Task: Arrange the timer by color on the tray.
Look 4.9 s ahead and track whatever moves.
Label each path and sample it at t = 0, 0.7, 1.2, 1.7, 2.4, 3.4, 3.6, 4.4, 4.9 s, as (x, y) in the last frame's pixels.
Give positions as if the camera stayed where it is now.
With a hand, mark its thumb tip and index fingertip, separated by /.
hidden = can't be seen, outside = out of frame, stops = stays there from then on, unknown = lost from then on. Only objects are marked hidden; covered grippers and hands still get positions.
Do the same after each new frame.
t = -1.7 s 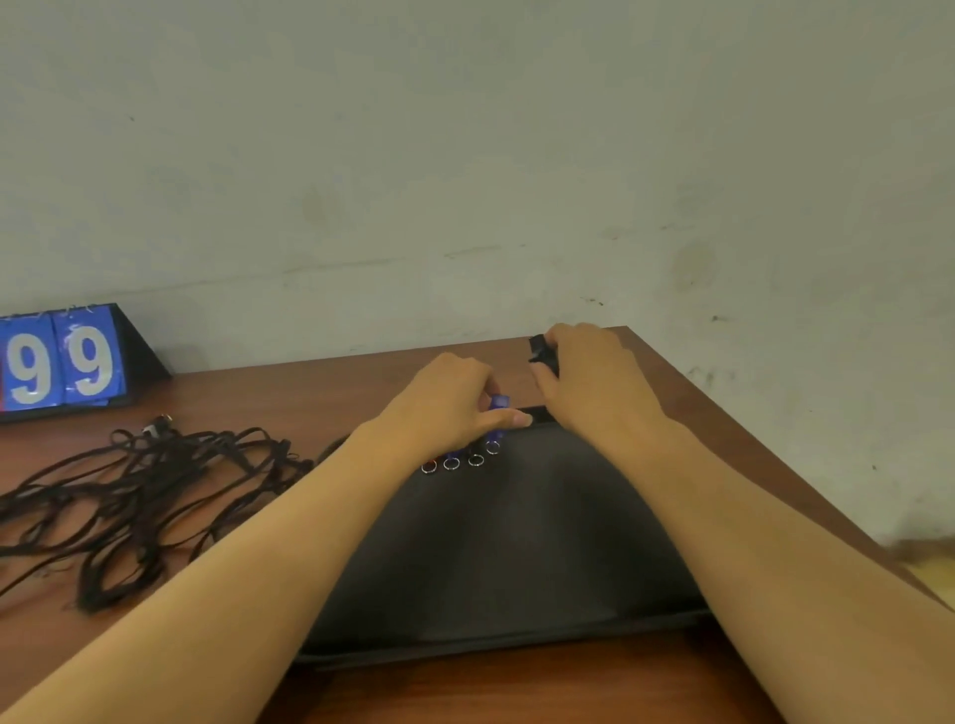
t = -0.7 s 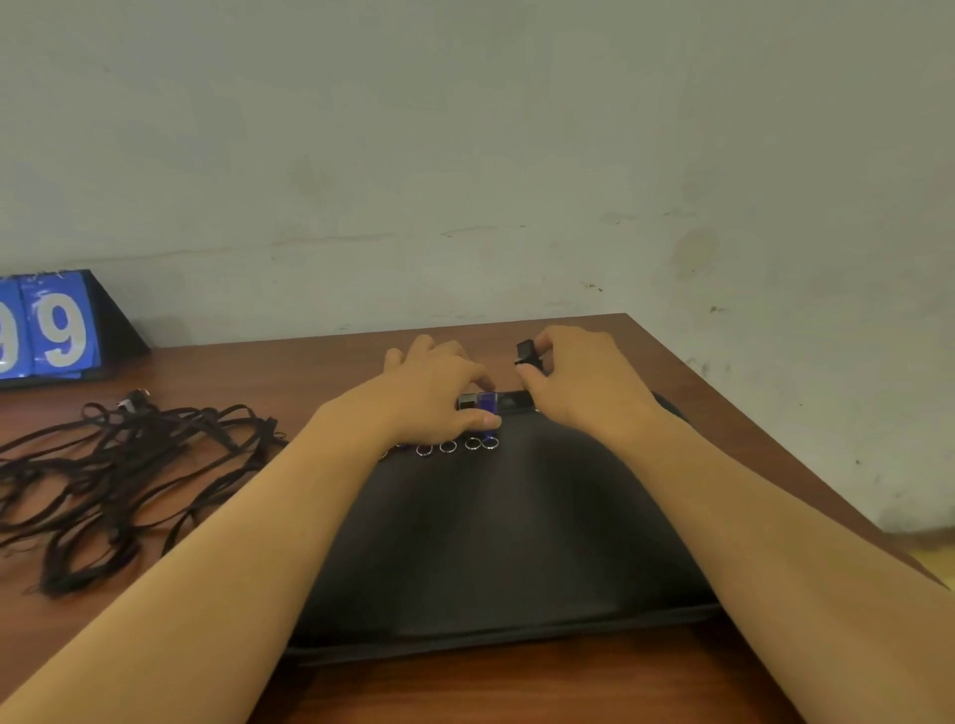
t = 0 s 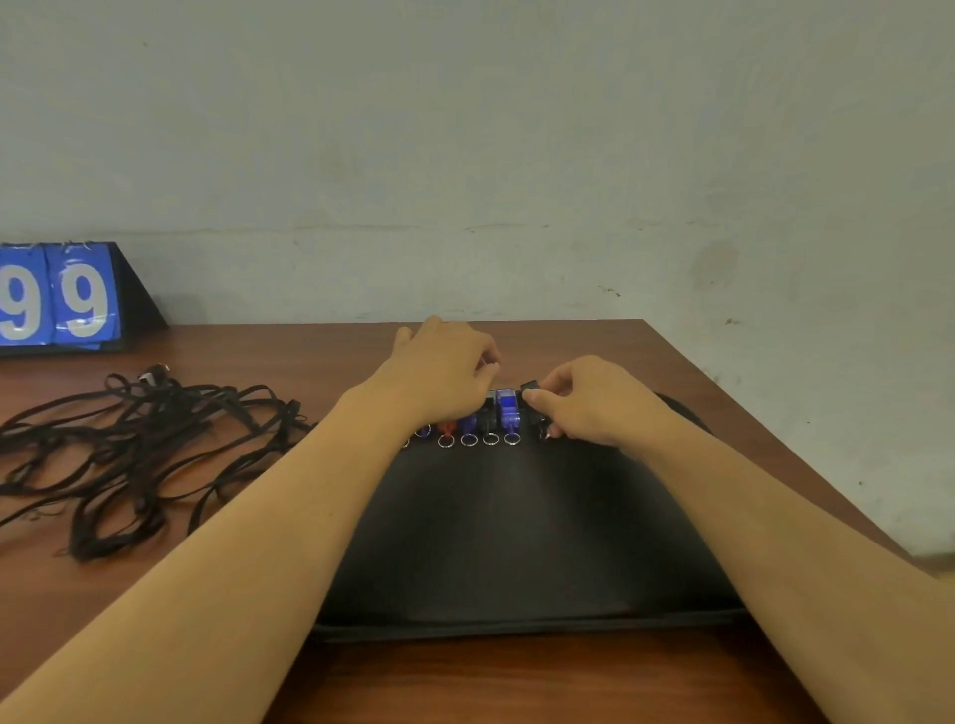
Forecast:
black whistle: (155, 379) (155, 379) hidden hidden (422, 346) (565, 373) (550, 398) (549, 405) (550, 408)
left hand: (491, 358)/(498, 358) (434, 328)/(452, 337) (162, 371)/(134, 344) (171, 375)/(185, 379) (392, 349)/(391, 334) (304, 369)/(300, 383) (312, 392)/(310, 404) (293, 409)/(273, 407) (277, 405)/(268, 414)
right hand: (522, 387)/(530, 408) (478, 363)/(516, 387) (388, 462)/(420, 472) (418, 439)/(438, 453) (447, 359)/(447, 332) (556, 371)/(566, 371) (546, 394)/(558, 397) (540, 386)/(558, 398) (552, 378)/(562, 391)

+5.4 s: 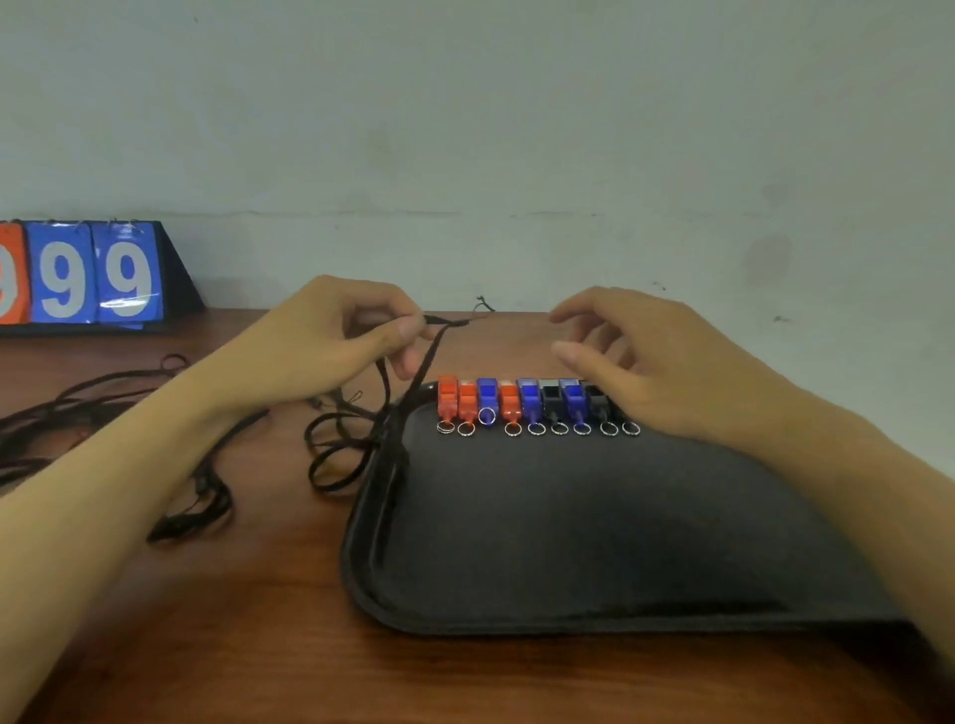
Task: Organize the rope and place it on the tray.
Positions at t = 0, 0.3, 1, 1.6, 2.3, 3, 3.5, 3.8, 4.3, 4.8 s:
black lanyard cord: (382, 406) (407, 436) (510, 360) (562, 401) (550, 437) (584, 435) stops
black lanyard cord: hidden hidden hidden hidden hidden (312, 362) (396, 389) (404, 407) (416, 419) (404, 433)
left hand: (421, 325)/(428, 345) (484, 361)/(486, 386) (398, 344)/(386, 378) (404, 388)/(358, 432) (366, 431)/(354, 429) (348, 290)/(339, 307) (422, 296)/(419, 322) (450, 329)/(435, 335) (447, 315)/(442, 340) (423, 276)/(423, 308)
right hand: (559, 340)/(549, 314) (515, 367)/(503, 355) (694, 340)/(716, 364) (759, 385)/(805, 388) (622, 389)/(629, 397) (620, 470)/(653, 386) (494, 441)/(446, 395) (471, 468)/(417, 356) (488, 456)/(424, 393) (495, 420)/(422, 361)

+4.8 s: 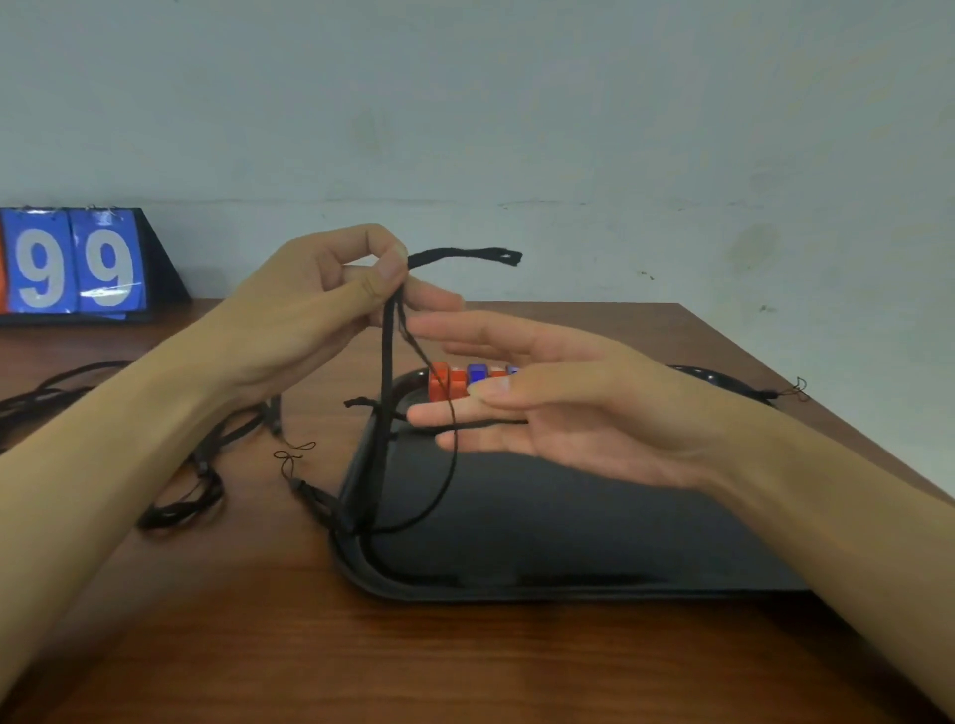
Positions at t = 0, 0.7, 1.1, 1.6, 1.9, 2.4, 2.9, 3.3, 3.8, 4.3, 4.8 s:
black lanyard cord: (386, 411) (354, 427) (455, 307) (491, 302) (552, 343) (573, 387) (601, 432) stops
black lanyard cord: hidden hidden hidden hidden hidden hidden hidden (224, 377) (198, 494) (261, 566) (475, 505)
left hand: (407, 260)/(409, 292) (406, 255)/(404, 283) (345, 243)/(352, 245) (364, 304)/(368, 308) (388, 342)/(380, 350) (383, 380)/(377, 397) (366, 337)/(359, 377) (270, 449)/(282, 434) (517, 470)/(513, 453) (669, 543)/(644, 510) (288, 508)/(296, 528)
right hand: (479, 401)/(407, 344) (475, 451)/(369, 409) (528, 326)/(484, 316) (677, 258)/(638, 293) (717, 325)/(731, 342) (719, 366)/(738, 374) (722, 342)/(723, 352) (700, 465)/(682, 465) (698, 558)/(678, 428) (704, 573)/(664, 550) (773, 473)/(784, 504)

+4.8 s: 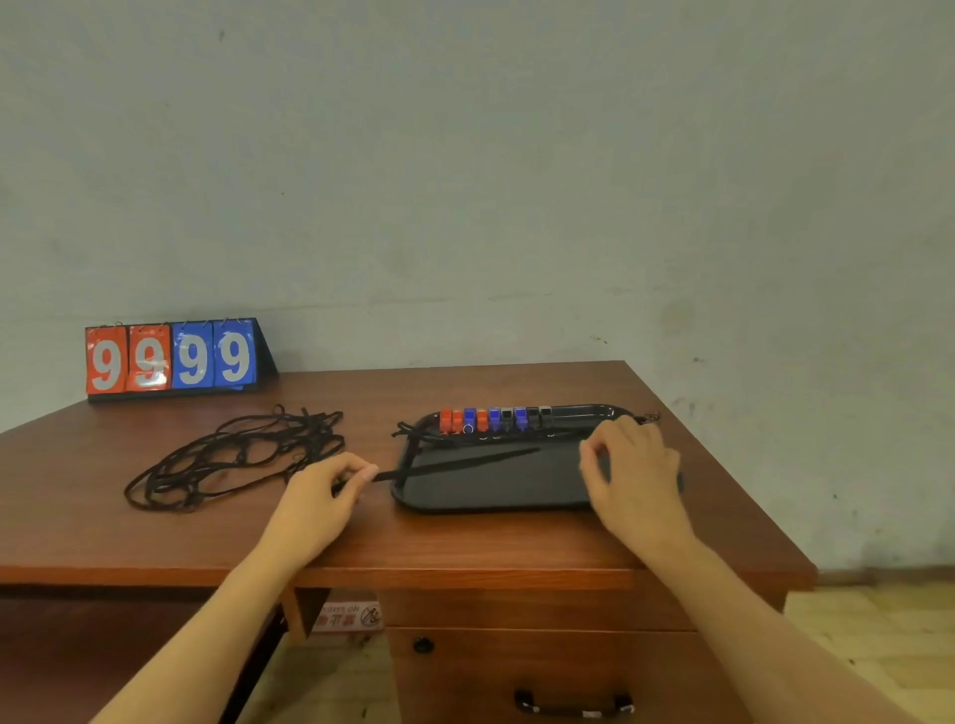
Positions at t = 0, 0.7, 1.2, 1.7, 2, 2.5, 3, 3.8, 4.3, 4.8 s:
black lanyard cord: (455, 464) (524, 440) stops
black lanyard cord: hidden hidden hidden hidden hidden (310, 453) (319, 445) (386, 470) (491, 442) (508, 445)
left hand: (375, 471)/(378, 479) (398, 434)/(395, 434) (367, 437)/(377, 430) (334, 475)/(330, 459) (328, 461)/(324, 464) (351, 483)/(346, 459) (349, 470)/(345, 470) (553, 440)/(554, 440) (468, 436)/(474, 436) (386, 447)/(388, 443)
right hand: (587, 447)/(591, 460) (669, 414)/(670, 425) (683, 415)/(683, 402) (626, 453)/(622, 437) (621, 457)/(617, 446) (623, 461)/(617, 450) (623, 458)/(612, 447) (592, 463)/(598, 415) (622, 449)/(630, 472) (638, 434)/(646, 457)

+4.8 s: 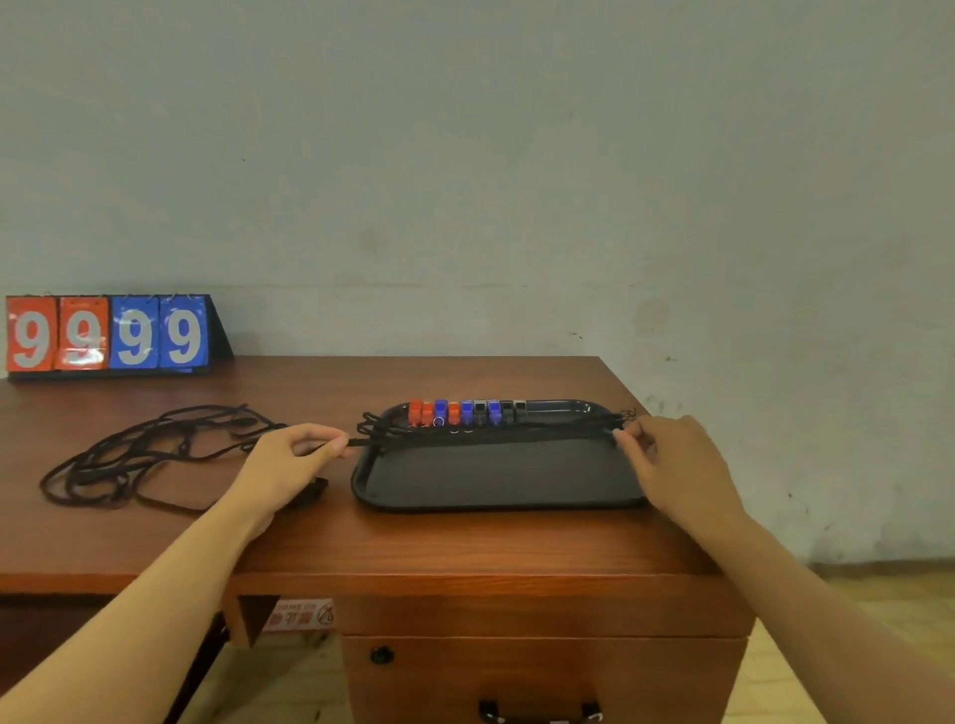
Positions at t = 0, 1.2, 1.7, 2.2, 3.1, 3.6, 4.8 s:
black lanyard cord: hidden (315, 472) (301, 440) (267, 428) (347, 469) (444, 449) (500, 445)
left hand: (348, 439)/(351, 435) (312, 448)/(314, 435) (350, 463)/(307, 483) (344, 434)/(348, 433) (487, 457)/(493, 451) (370, 441)/(377, 451) (366, 437)/(354, 434)
right hand: (617, 431)/(624, 456) (610, 457)/(619, 424) (569, 465)/(575, 438) (552, 471)/(562, 434) (570, 481)/(550, 493) (601, 445)/(609, 478) (639, 427)/(639, 421)

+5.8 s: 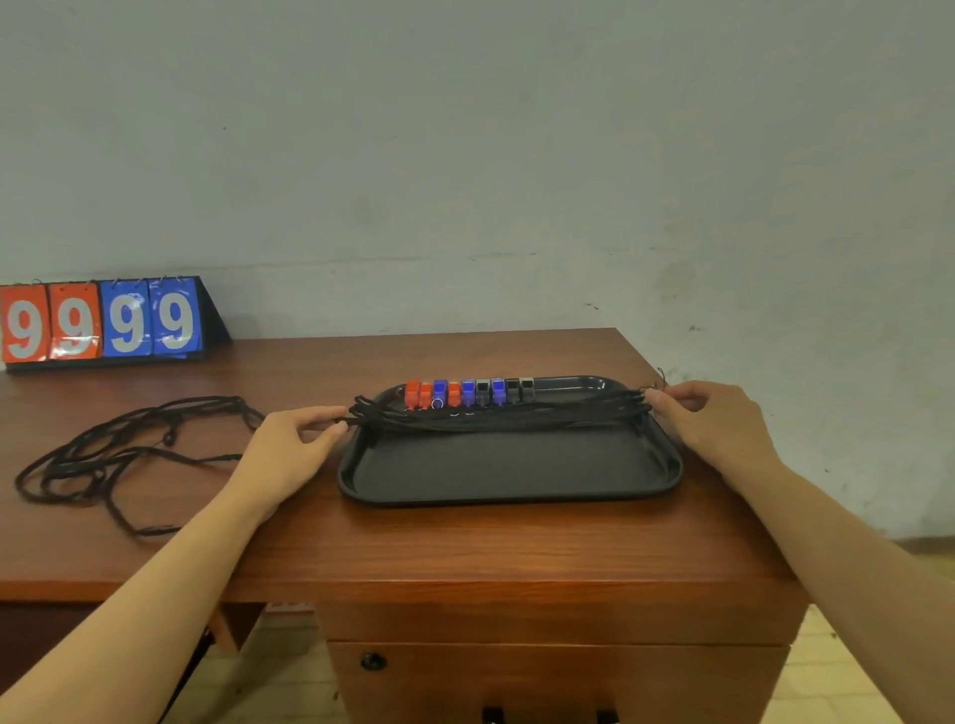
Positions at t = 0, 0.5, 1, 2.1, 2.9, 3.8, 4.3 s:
black lanyard cord: (119, 485) (119, 485) (137, 491) (303, 494) (431, 430) (504, 428) (497, 437)
left hand: (342, 427)/(347, 404) (283, 374)/(310, 364) (284, 457)/(292, 432) (564, 459)/(570, 449) (312, 429)/(321, 424) (350, 413)/(343, 415) (237, 423)/(249, 416)
right hand: (649, 389)/(658, 395) (671, 409)/(672, 396) (644, 443)/(641, 424) (598, 463)/(592, 464) (667, 406)/(664, 419) (666, 390)/(671, 399) (636, 421)/(628, 427)

